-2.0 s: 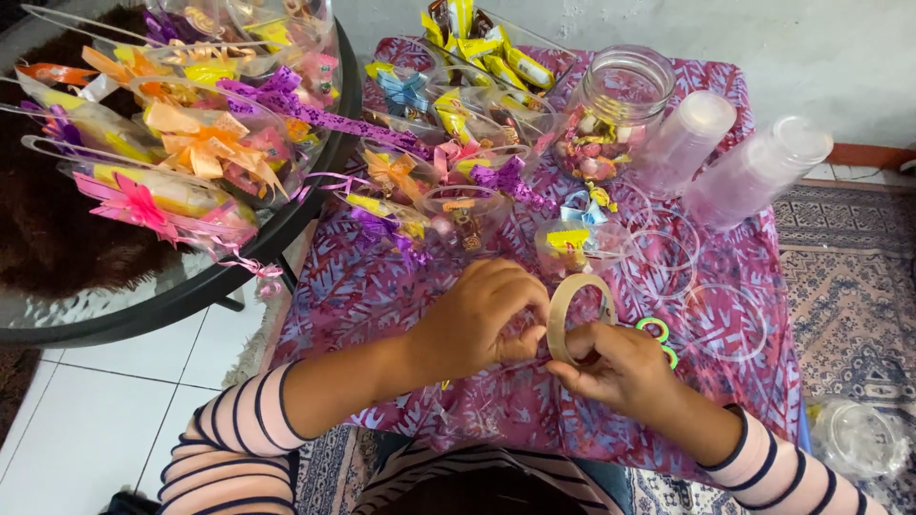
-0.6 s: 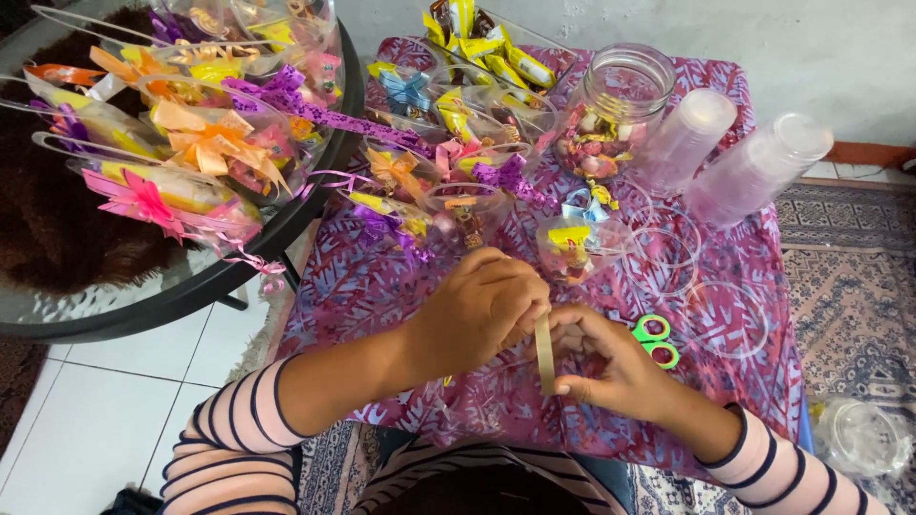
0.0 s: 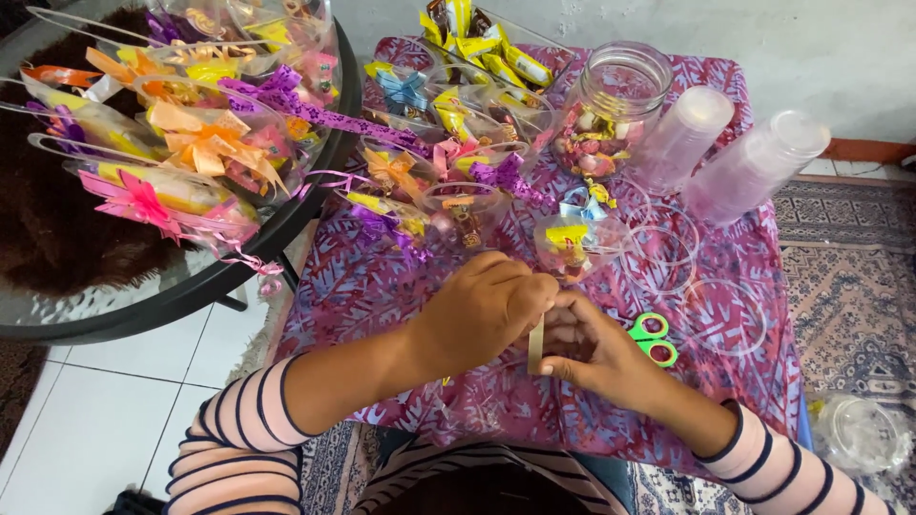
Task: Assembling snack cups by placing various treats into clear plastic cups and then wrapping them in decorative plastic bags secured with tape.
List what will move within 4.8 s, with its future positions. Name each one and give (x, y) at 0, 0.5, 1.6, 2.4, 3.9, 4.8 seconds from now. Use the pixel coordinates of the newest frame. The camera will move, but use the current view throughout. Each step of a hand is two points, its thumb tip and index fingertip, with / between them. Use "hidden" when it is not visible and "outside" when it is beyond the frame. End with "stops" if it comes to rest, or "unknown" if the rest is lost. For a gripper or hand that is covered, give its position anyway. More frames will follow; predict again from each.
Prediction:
roll of clear tape: (537, 340) (537, 346) (537, 353) (538, 358) (548, 354) (547, 358)
green-handled scissors: (644, 338) (622, 342) (632, 346) (625, 337) (632, 326) (627, 328)
left hand: (542, 297)/(545, 295) (536, 302)/(549, 299) (539, 304)/(543, 304) (546, 313)/(558, 296) (537, 311)/(542, 313) (547, 323)/(541, 316)
right hand: (540, 369)/(546, 309) (614, 343)/(610, 330) (666, 363)/(644, 335) (653, 369)/(632, 320) (662, 354)/(637, 305) (657, 348)/(633, 313)

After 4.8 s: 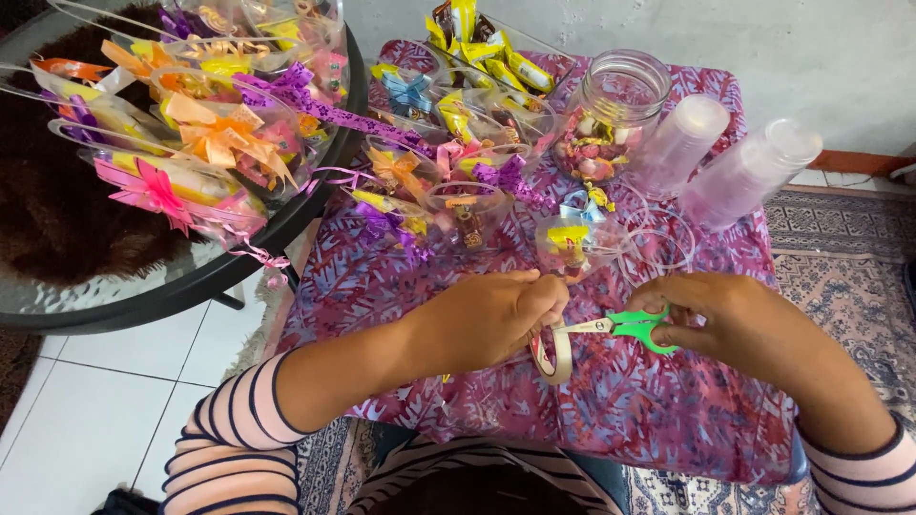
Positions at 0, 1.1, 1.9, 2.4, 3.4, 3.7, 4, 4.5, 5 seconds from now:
roll of clear tape: (552, 351) (540, 360) (640, 301) (563, 318) (548, 342) stops
green-handled scissors: (627, 326) (621, 375) (722, 354) (605, 390) (589, 396) stops
left hand: (550, 320)/(544, 313) (561, 331)/(551, 331) (533, 309)/(540, 307) (532, 310)/(544, 305) (575, 305)/(573, 279) (559, 251)/(552, 190) (572, 260)/(579, 200) (580, 260)/(586, 205) (579, 256)/(584, 201)
right hand: (656, 347)/(633, 313) (651, 381)/(631, 397) (748, 372)/(708, 346) (618, 408)/(586, 378) (580, 299)/(585, 282) (632, 242)/(634, 213) (602, 252)/(666, 173) (595, 255)/(630, 186) (613, 217)/(670, 163)

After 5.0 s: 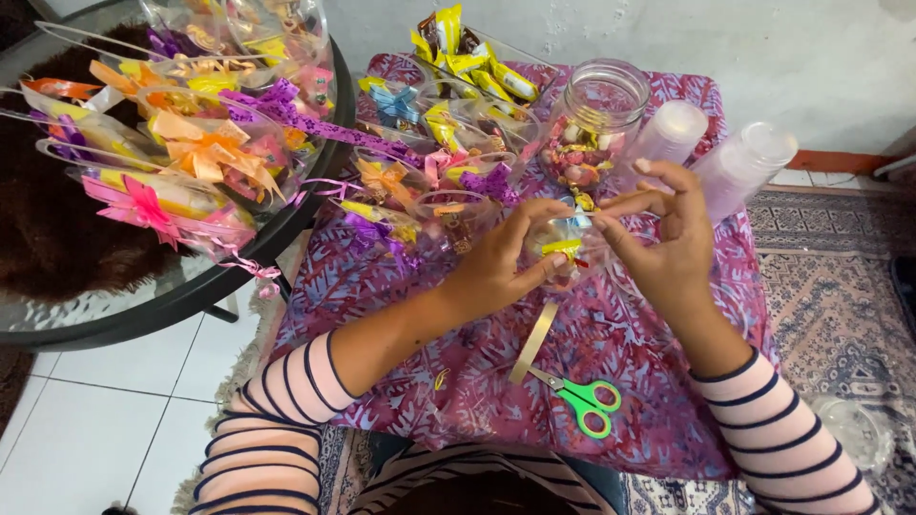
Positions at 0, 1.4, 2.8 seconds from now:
left hand: (563, 258)/(566, 205) (572, 240)/(570, 217) (569, 232)/(570, 229)
right hand: (594, 220)/(646, 166) (585, 240)/(602, 190) (584, 241)/(612, 199)

